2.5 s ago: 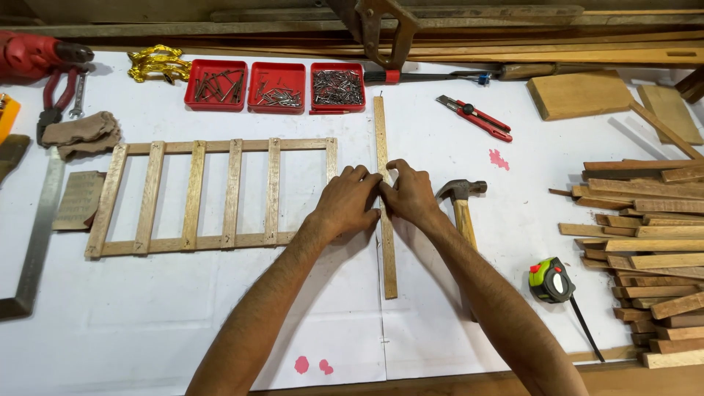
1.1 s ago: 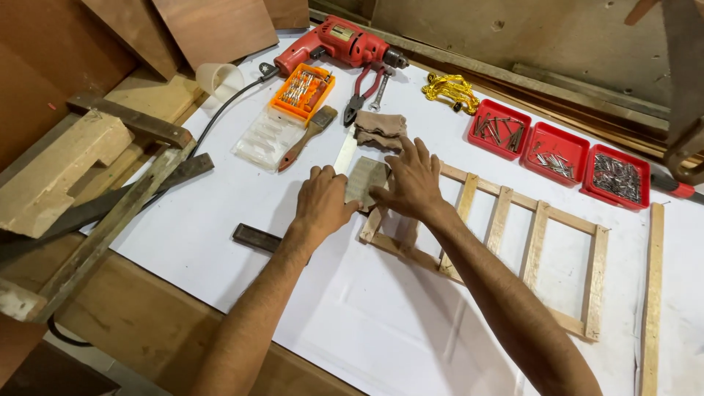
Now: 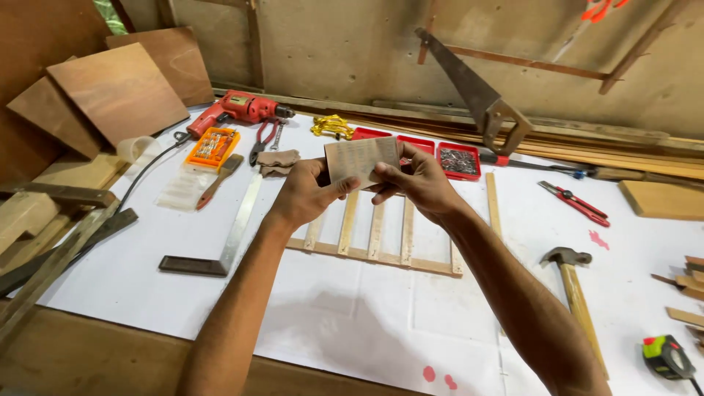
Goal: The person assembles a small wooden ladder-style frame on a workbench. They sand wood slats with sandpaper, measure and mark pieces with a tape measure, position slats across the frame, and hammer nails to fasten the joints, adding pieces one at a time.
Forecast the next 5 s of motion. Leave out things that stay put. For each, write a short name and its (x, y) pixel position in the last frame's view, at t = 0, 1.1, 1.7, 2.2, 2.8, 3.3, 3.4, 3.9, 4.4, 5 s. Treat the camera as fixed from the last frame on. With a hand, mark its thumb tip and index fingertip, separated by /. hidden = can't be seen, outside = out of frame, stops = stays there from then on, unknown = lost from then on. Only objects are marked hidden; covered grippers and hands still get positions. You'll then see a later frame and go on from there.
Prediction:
folded sandpaper: (361, 161) (530, 251) (500, 282) (496, 271) (494, 224) (499, 271) (496, 273) (493, 222) (495, 240) (494, 235)
long pale wooden slat: (495, 220) (495, 220) (495, 220) (495, 220) (495, 220) (495, 220) (495, 220) (495, 220) (500, 278) (499, 293)
left hand: (357, 183)/(351, 184) (513, 257)/(524, 241) (486, 299)/(492, 277) (489, 295)/(484, 263) (478, 232)/(482, 219) (477, 286)/(486, 266) (477, 288)/(488, 269) (482, 234)/(490, 219) (479, 253)/(490, 235) (480, 248)/(487, 232)
right hand: (382, 163)/(374, 156) (541, 262)/(530, 246) (517, 295)/(499, 279) (504, 286)/(497, 268) (496, 238)/(493, 227) (504, 292)/(499, 275) (505, 295)/(500, 278) (502, 238)/(499, 223) (507, 258)/(498, 241) (500, 250)/(499, 232)

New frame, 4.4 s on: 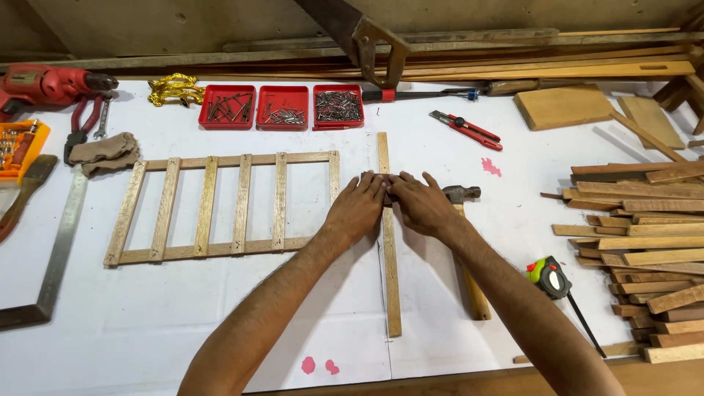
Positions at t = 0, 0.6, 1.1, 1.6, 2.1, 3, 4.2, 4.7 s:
folded sandpaper: (386, 187) (383, 182) (394, 154) (423, 154) (423, 154) (420, 138) (409, 163) (405, 188)
long pale wooden slat: (388, 233) (388, 259) (391, 269) (387, 249) (382, 208) (384, 200) stops
left hand: (372, 205)/(381, 182) (371, 200)/(377, 180) (388, 203)/(386, 173) (395, 259)/(382, 209) (390, 212)/(377, 170) (387, 199)/(378, 158) (400, 170)/(410, 167) (406, 197)/(393, 185)
right hand: (401, 203)/(391, 186) (390, 199)/(389, 177) (419, 177)/(407, 156) (393, 209)/(390, 191) (386, 172)/(383, 153) (431, 158)/(433, 154) (413, 168)/(407, 149) (415, 197)/(401, 182)

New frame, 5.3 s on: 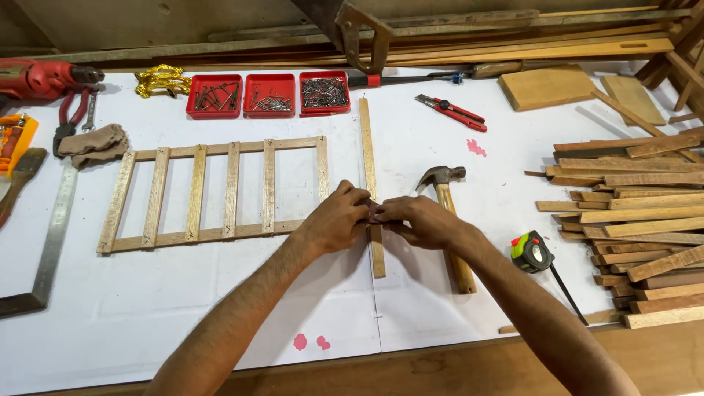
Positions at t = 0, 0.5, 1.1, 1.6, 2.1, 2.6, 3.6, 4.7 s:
folded sandpaper: (375, 211) (373, 183) (368, 157) (371, 198) (369, 153) (370, 205) (381, 138) (511, 207)
left hand: (366, 226)/(368, 216) (351, 196)/(363, 181) (355, 169)/(361, 152) (353, 215)/(365, 196) (357, 166)/(364, 152) (358, 224)/(362, 207) (372, 139)/(366, 131) (496, 201)/(501, 182)
right hand: (387, 229)/(371, 218) (381, 198)/(370, 183) (375, 169)/(368, 163) (382, 218)/(374, 197) (377, 166)/(372, 152) (383, 225)/(372, 200) (394, 147)/(382, 136) (520, 202)/(524, 196)

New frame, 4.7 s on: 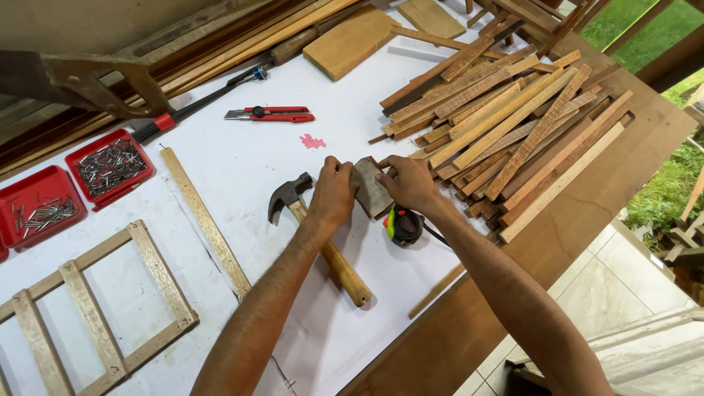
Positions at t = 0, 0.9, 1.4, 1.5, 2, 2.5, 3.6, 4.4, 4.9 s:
folded sandpaper: (372, 186) (359, 194) stops
long pale wooden slat: (213, 236) (213, 236) (214, 251) (213, 253) stops
short brown wooden slat: hidden hidden hidden hidden hidden hidden hidden (470, 132) (423, 130)
left hand: (357, 187)/(352, 165) (209, 268)/(182, 234) (229, 299)/(194, 250) (228, 300)/(194, 249) (229, 299)/(196, 247) (226, 258)/(203, 223) (452, 155)/(444, 141) (449, 140)/(435, 136) (403, 139)/(391, 139)
right hand: (376, 177)/(380, 167) (222, 246)/(215, 225) (228, 280)/(204, 236) (231, 283)/(204, 235) (234, 282)/(208, 234) (232, 256)/(213, 217) (492, 134)/(491, 128) (478, 139)/(484, 125) (438, 141)/(445, 110)

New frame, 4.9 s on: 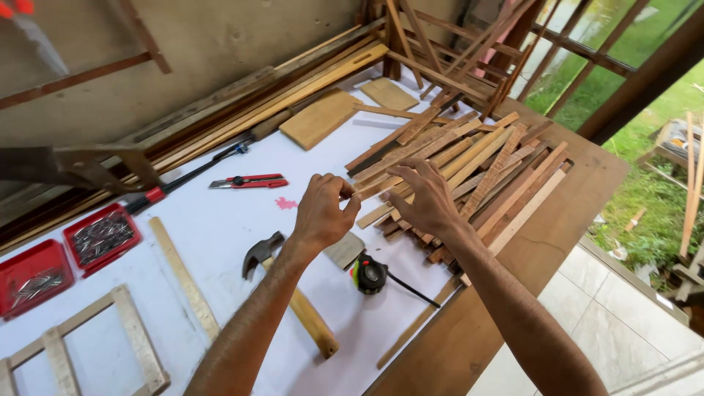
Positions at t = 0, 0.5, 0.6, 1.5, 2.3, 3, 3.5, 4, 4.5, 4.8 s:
short brown wooden slat: (374, 188) (244, 229) (213, 242) outside outside outside outside (134, 319) (181, 314) (190, 309)
left hand: (358, 198)/(348, 199) (195, 241)/(199, 240) (160, 254)/(168, 254) outside outside outside outside (115, 320)/(116, 303) (166, 312)/(162, 299) (181, 310)/(173, 298)
right hand: (388, 196)/(390, 171) (283, 229)/(271, 208) (256, 242)/(244, 220) outside/(38, 378) outside outside (27, 369)/(55, 376) (134, 336)/(152, 334) (175, 321)/(183, 310) (184, 314)/(190, 303)

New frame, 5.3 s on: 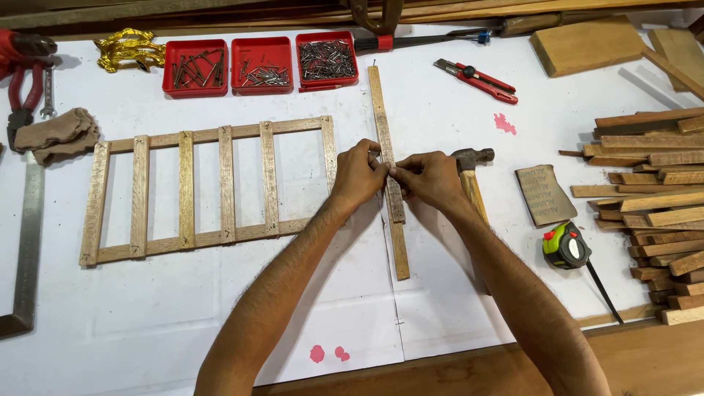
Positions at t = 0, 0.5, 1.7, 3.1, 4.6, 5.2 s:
short brown wooden slat: (389, 167) (386, 166) (408, 175) stops
green and black tape measure: (565, 245) (565, 245) (577, 260) (468, 158) (624, 222) (616, 276)
left hand: (387, 165)/(379, 151) (383, 163)/(374, 150) (566, 286)/(602, 250) (395, 159)/(382, 158) (590, 200)/(583, 190) (580, 238)/(579, 226)
right hand: (392, 171)/(396, 171) (388, 170)/(392, 173) (572, 292)/(590, 261) (451, 173)/(449, 151) (599, 237)/(623, 189) (582, 268)/(600, 240)

